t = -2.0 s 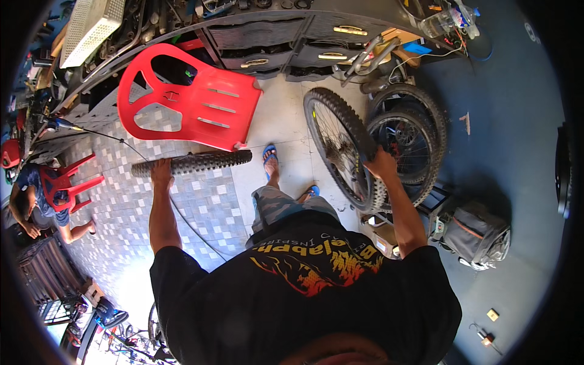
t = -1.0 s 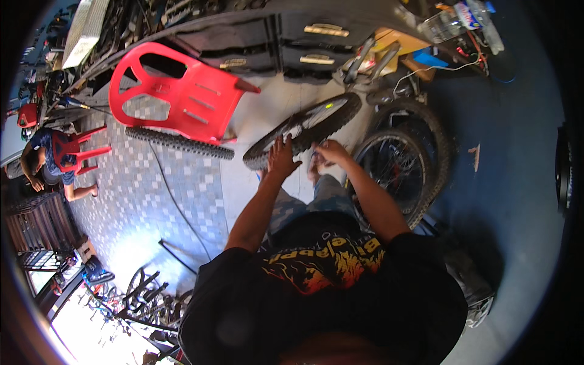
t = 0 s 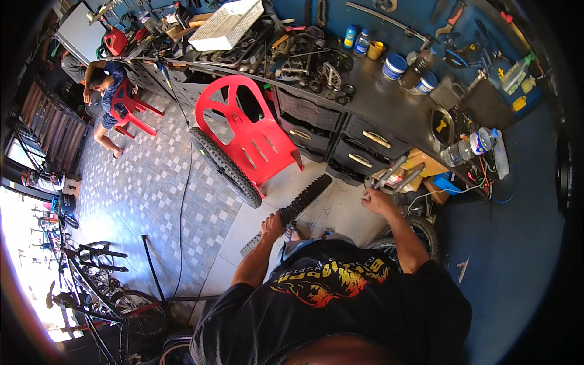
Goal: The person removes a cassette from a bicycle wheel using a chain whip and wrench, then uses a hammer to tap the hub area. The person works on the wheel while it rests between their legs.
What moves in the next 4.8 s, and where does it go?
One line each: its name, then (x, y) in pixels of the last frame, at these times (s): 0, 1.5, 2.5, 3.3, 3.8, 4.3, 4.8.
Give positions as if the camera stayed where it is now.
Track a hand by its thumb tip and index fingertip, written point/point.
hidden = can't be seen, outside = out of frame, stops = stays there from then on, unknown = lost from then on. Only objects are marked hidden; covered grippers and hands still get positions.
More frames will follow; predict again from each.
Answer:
knobby bicycle wheel with cassette: (287, 214) (302, 196) (297, 200) stops
adjustable wrench with brown handle: hidden hidden hidden (271, 70) (271, 68) (276, 78) (330, 38)
left hand: (282, 229)/(278, 216) (282, 152)/(273, 149) (274, 84)/(272, 79) (276, 79)/(272, 75) (278, 82)/(266, 75) (277, 91)/(270, 95) (283, 51)/(281, 54)
right hand: (361, 202)/(367, 195) (281, 79)/(275, 77) (293, 71)/(284, 71) (299, 58)/(293, 58) (307, 50)/(303, 49) (297, 58)/(298, 60) (324, 27)/(317, 33)

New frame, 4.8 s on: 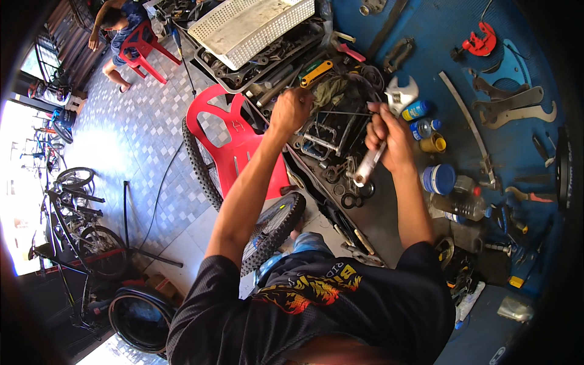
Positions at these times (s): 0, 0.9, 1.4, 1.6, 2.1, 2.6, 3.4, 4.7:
adjustable wrench with brown handle: (384, 130) (406, 186) (396, 185) (385, 178) (286, 109) (300, 108) (265, 239) (265, 251)
flat steel chain whip: hidden (292, 79) (305, 57) (294, 44) (195, 178) (193, 235) (236, 270) (276, 285)
left hand: (311, 96)/(309, 95) (305, 90)/(301, 78) (295, 64)/(287, 56) (276, 64)/(267, 50) (214, 211)/(207, 217) (207, 254)/(208, 252) (238, 282)/(239, 284) (270, 295)/(269, 298)
right hand: (385, 106)/(370, 108) (404, 170)/(394, 169) (391, 169)/(381, 169) (375, 165)/(365, 166) (281, 119)/(291, 115) (279, 112)/(286, 112) (257, 242)/(258, 233) (268, 255)/(267, 251)

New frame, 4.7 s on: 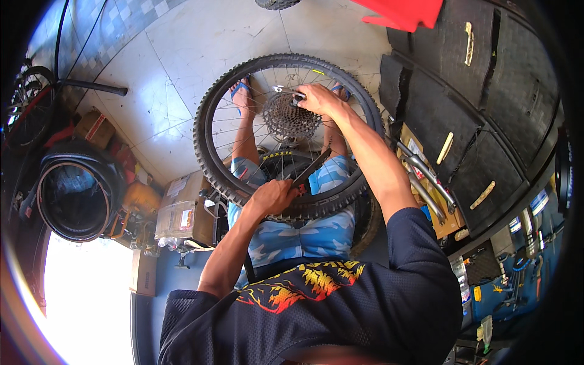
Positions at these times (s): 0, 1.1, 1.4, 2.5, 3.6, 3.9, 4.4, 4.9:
adjustable wrench with brown handle: (297, 95) (292, 97) (294, 92) (321, 103) (323, 118) (322, 112) (320, 105) (324, 99)
flat steel chain whip: (308, 171) (302, 167) (324, 179) (274, 126) (260, 117) (265, 110) stops
left hand: (296, 190)/(286, 190) (287, 191)/(278, 191) (312, 197)/(306, 194) (269, 158)/(261, 153) (259, 137)/(253, 117) (258, 130)/(253, 113) (254, 127)/(250, 112) (252, 126)/(251, 108)
right hand: (299, 104)/(297, 94) (295, 110)/(296, 102) (291, 103)/(296, 99) (306, 108)/(306, 110) (307, 117)/(310, 122) (305, 112)/(310, 113) (307, 111)/(312, 109) (317, 96)/(323, 97)

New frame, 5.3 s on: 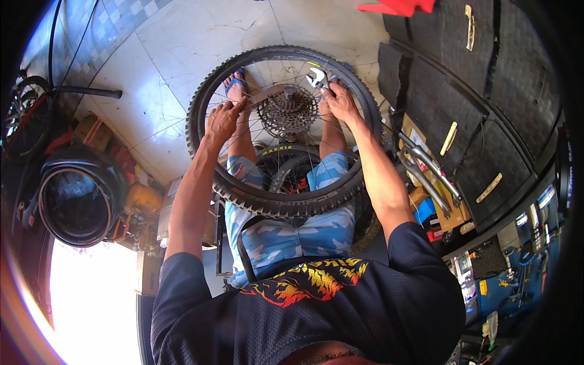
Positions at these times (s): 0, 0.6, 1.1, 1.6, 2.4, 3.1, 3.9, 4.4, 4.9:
adjustable wrench with brown handle: (328, 89) (327, 93) (323, 113) (302, 129) (305, 123) (303, 76) (313, 129) (298, 128) (302, 127)
flat steel chain whip: (255, 99) (252, 97) (243, 105) stops
left hand: (235, 115)/(245, 99) (230, 108)/(245, 95) (266, 106)/(288, 89) (268, 107)/(287, 91) (272, 109)/(287, 91) (287, 101)/(276, 80) (267, 103)/(287, 90) stops
right hand: (321, 89)/(325, 89) (320, 87)/(327, 92) (310, 96)/(312, 109) (290, 101)/(290, 115) (289, 110)/(299, 116) (304, 79)/(308, 78) (304, 110)/(303, 122) (287, 103)/(285, 111) (291, 102)/(288, 109)

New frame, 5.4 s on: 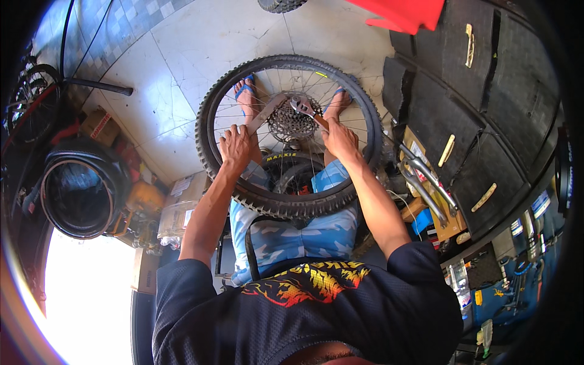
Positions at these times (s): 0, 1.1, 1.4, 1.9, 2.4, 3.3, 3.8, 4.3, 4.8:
adjustable wrench with brown handle: (317, 118) (353, 100) (336, 102) (317, 91) (317, 93) (308, 100) (308, 99) (318, 61) (322, 88)
flat steel chain whip: (260, 119) (260, 106) (249, 123) (250, 129) (247, 132) (248, 131) (249, 131) (249, 129) (244, 133)
small dark lockring socket: (295, 103) (295, 103) (293, 88) (288, 94) (287, 98) (287, 98) (286, 98) (287, 98) (295, 98)
left hand: (243, 143)/(241, 132) (257, 122)/(249, 101) (294, 94)/(287, 83) (296, 103)/(290, 92) (289, 109)/(289, 93) (295, 103)/(287, 94) (296, 103)/(288, 94) (294, 104)/(287, 95) (294, 95)/(284, 97)
right hand: (322, 132)/(330, 123) (366, 114)/(373, 114) (346, 120)/(349, 115) (328, 111)/(331, 101) (329, 109)/(329, 100) (319, 112)/(319, 104) (318, 110)/(319, 100) (323, 92)/(325, 78) (332, 103)/(333, 104)

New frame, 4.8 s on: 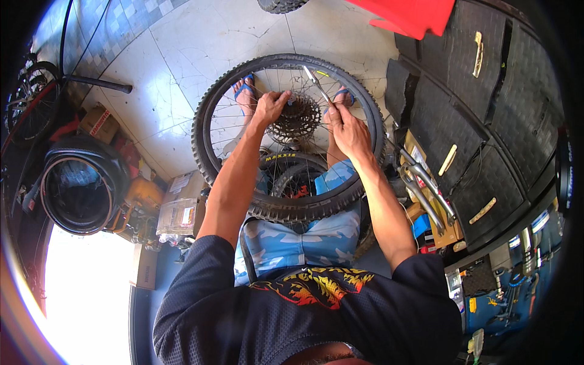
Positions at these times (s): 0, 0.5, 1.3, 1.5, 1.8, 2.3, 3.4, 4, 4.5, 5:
adjustable wrench with brown handle: (322, 92) (321, 121) (317, 120) (316, 119) (320, 125) (309, 116) (313, 111) (318, 104) (303, 79) (282, 42)
flat steel chain whip: (242, 135) (257, 119) (258, 115) hidden hidden hidden (253, 119) stops
left hand: (293, 97)/(283, 98) (296, 99)/(291, 96) (292, 97)/(293, 96) (291, 98)/(292, 96) (292, 99)/(292, 95) (292, 98)/(292, 96) (244, 137)/(233, 139) (237, 132)/(235, 132) (233, 141)/(232, 140) (236, 141)/(234, 141)
right hand: (331, 109)/(333, 108) (329, 135)/(333, 127) (323, 135)/(328, 127) (321, 134)/(327, 127) (309, 112)/(316, 121) (299, 105)/(304, 116) (326, 130)/(334, 121) (334, 117)/(340, 112) (320, 73)/(315, 65) (301, 90)/(300, 91)

